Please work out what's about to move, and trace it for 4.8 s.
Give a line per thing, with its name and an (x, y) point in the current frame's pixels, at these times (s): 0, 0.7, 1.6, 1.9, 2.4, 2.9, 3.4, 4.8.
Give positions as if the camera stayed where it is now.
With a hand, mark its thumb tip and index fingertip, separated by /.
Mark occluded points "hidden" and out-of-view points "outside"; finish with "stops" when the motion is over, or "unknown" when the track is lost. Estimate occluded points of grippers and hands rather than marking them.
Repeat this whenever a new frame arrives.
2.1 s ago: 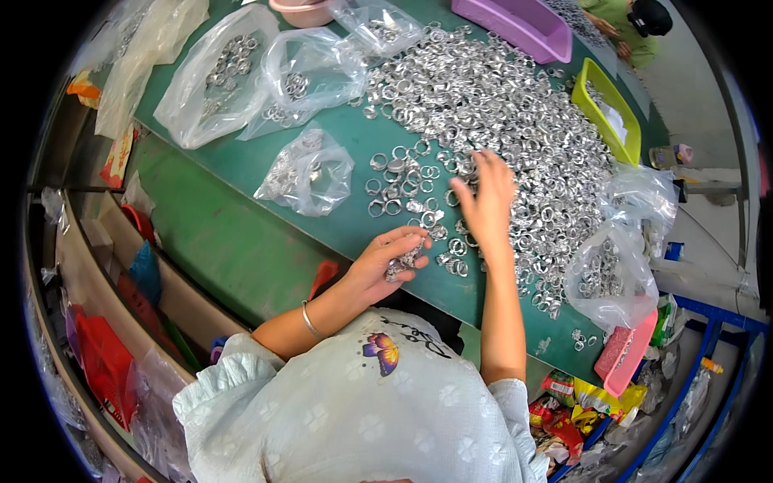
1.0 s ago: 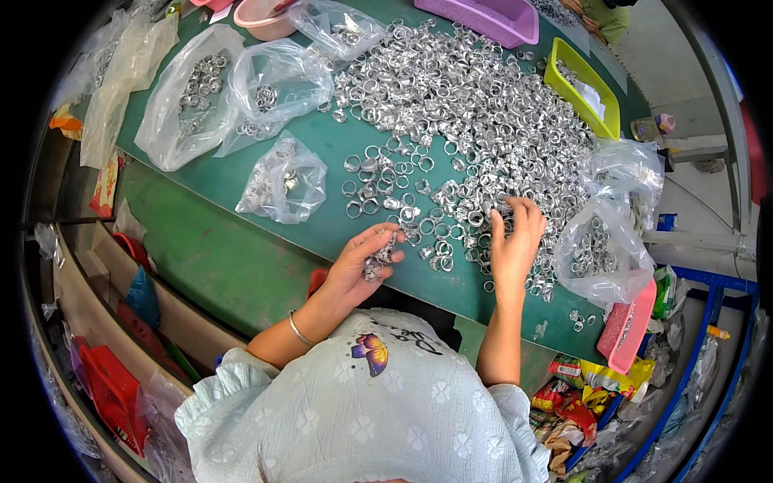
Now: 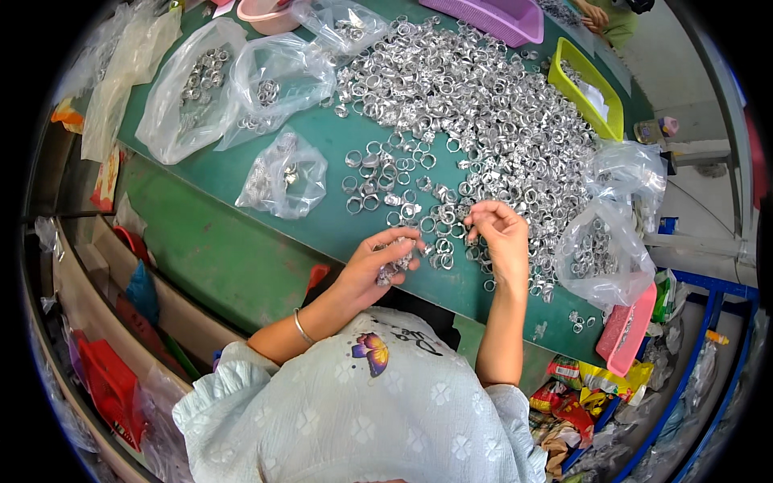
bunch of silver rings: (394, 263) (397, 264) (417, 238) (417, 237) (414, 242) (412, 244) (400, 217) (405, 278)
silver ring: hidden (455, 215) (456, 231) (460, 233) (458, 237) (461, 238) (476, 226) hidden
left hand: (407, 243)/(418, 234) (409, 244)/(418, 238) (437, 241)/(439, 226) (441, 245)/(444, 229) (434, 247)/(440, 233) (434, 244)/(436, 233) (420, 219)/(418, 210) (409, 249)/(430, 261)
right hand: (475, 216)/(473, 206) (452, 218)/(459, 203) (458, 243)/(462, 220) (462, 243)/(465, 221) (462, 248)/(464, 226) (461, 246)/(468, 228) (471, 239)/(482, 220) (442, 200)/(449, 191)

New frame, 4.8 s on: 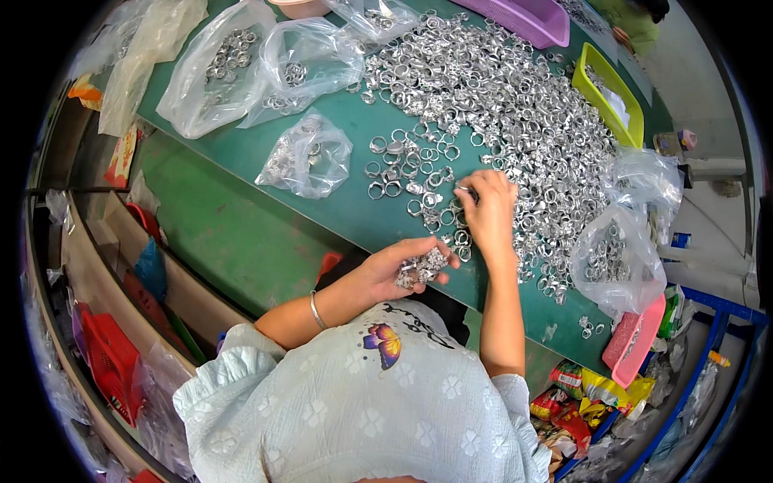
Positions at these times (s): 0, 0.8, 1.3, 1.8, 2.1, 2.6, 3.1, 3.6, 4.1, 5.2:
bunch of silver rings: (422, 267) (415, 288) (419, 296) (417, 250) (419, 254) (418, 239) (359, 159) (331, 90) hidden hidden
ornate silver ring: hidden hidden hidden (457, 224) (446, 237) hidden hidden hidden hidden hidden
left hand: (427, 237)/(447, 251) (432, 266)/(447, 278) (442, 290)/(445, 293) (424, 228)/(444, 218) (432, 231)/(450, 217) (425, 220)/(438, 205) (362, 124)/(375, 113) (340, 56)/(352, 53) (381, 18)/(382, 15) (418, 217)/(437, 194)
right hand: (461, 192)/(469, 184) (452, 197)/(454, 183) (457, 158)/(462, 153) (455, 222)/(455, 211) (454, 234)/(447, 220) (494, 232)/(491, 221) (483, 237)/(479, 230) (479, 254)/(473, 248) (472, 253)/(465, 249) (491, 240)/(508, 226)

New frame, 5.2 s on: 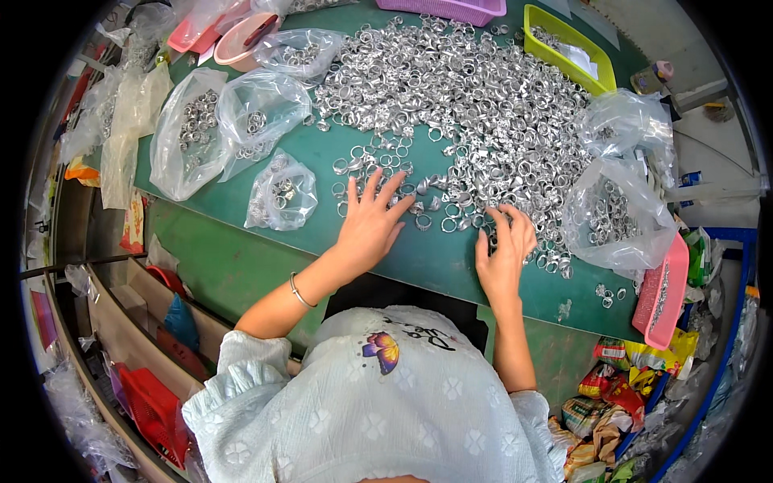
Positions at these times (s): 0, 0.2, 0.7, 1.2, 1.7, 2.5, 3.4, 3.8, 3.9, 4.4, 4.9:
bunch of ornate silver rings: hidden hidden (419, 236) (414, 240) (373, 252) (389, 275) (383, 256) (382, 259) (380, 259) stops
left hand: (400, 224)/(411, 197) (417, 239)/(427, 211) (424, 238)/(436, 220) (421, 253)/(428, 216) (392, 252)/(395, 236) (397, 247)/(413, 254) (406, 252)/(409, 228) (405, 256)/(408, 242) (407, 256)/(409, 244) (401, 253)/(405, 240) (395, 253)/(397, 239)
right hand: (476, 230)/(490, 211) (450, 197)/(467, 190) (456, 194)/(460, 183) (465, 221)/(462, 223) (420, 221)/(419, 208) (408, 210)/(412, 205) (420, 248)/(413, 241) (414, 259)/(410, 249) (415, 258)/(412, 249) (423, 254)/(417, 247) (423, 229)/(423, 219)

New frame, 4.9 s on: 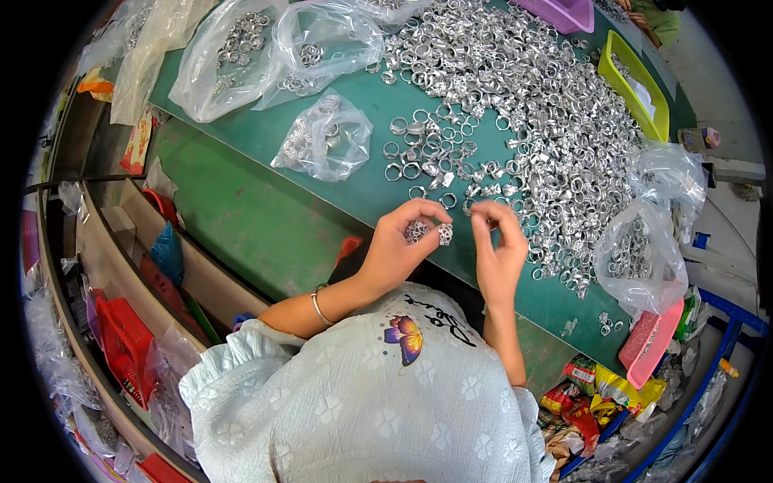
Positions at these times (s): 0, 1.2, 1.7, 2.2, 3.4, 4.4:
bunch of ornate silver rings: (419, 231) (423, 269) (419, 253) (431, 246) (430, 247) (428, 234)
left hand: (439, 233)/(445, 220) (436, 243)/(451, 258) (436, 252)/(445, 249) (448, 246)/(450, 243) (448, 248)/(453, 243) (438, 234)/(453, 226)
right hand: (473, 217)/(476, 207) (454, 258)/(464, 252) (447, 266)/(457, 244) (489, 199)/(495, 187) (479, 241)/(482, 221) (481, 221)/(482, 216)

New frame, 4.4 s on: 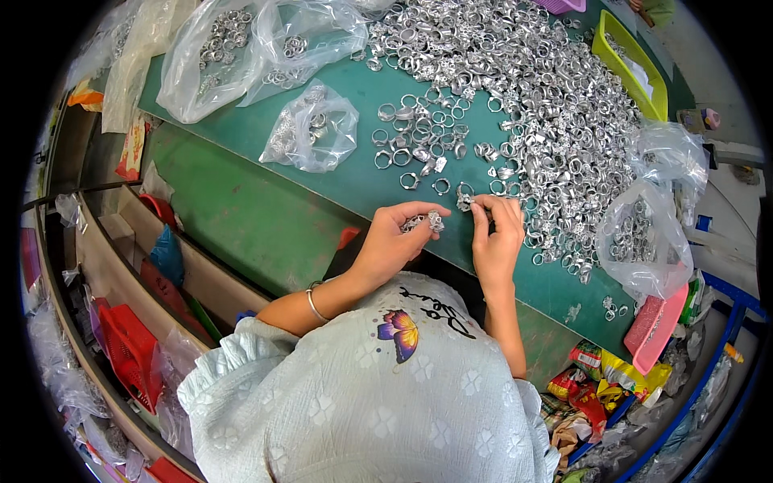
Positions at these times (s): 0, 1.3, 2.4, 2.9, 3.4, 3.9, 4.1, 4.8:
bunch of ornate silver rings: (422, 222) (412, 185) (423, 188) (427, 198) (404, 217) (417, 213) (424, 215) (359, 180)
chunky silver ring: hidden (485, 146) (481, 193) (490, 197) hidden hidden hidden hidden
left hand: (432, 221)/(446, 213) (428, 181)/(433, 170) (450, 196)/(455, 187) (440, 207)/(445, 176) (410, 187)/(427, 200) (413, 180)/(440, 181) (416, 177)/(448, 186) (346, 138)/(379, 145)
right hand: (475, 206)/(477, 201) (490, 150)/(487, 146) (484, 206)/(483, 188) (509, 196)/(484, 178) (474, 163)/(483, 156) (460, 187)/(454, 192) (464, 198)/(460, 201) (486, 209)/(483, 206)

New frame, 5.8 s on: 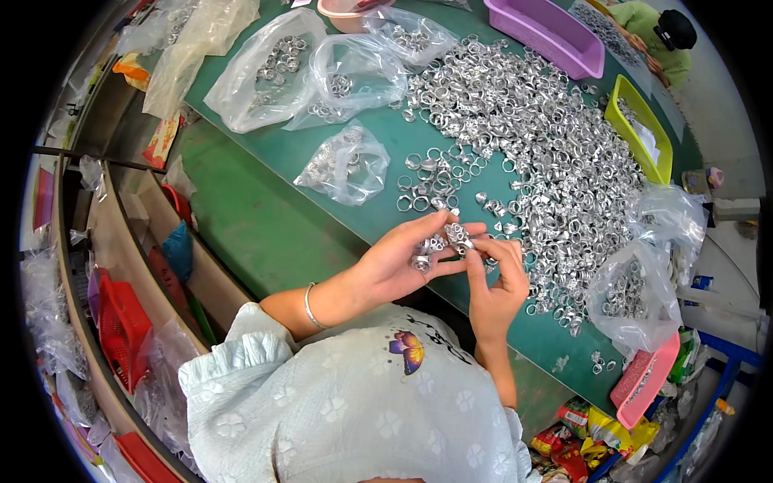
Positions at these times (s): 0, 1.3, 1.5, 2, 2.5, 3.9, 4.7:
bunch of ornate silver rings: (431, 249) (426, 256) (420, 259) (423, 274) (418, 276) stops
openwork silver ring: (458, 237) (479, 267) (477, 272) (464, 287) (461, 285) (465, 292) (468, 290)
left hand: (437, 209)/(465, 215) (462, 267)/(469, 239) (453, 273)/(462, 245) (448, 297)/(467, 275) (444, 295)/(462, 274) (444, 303)/(456, 271) (445, 303)/(454, 279)
right hand: (468, 253)/(473, 243) (477, 263)/(467, 266) (472, 267)/(463, 270) (460, 285)/(455, 293) (463, 296)/(458, 274) (458, 305)/(467, 274) (458, 300)/(462, 271)

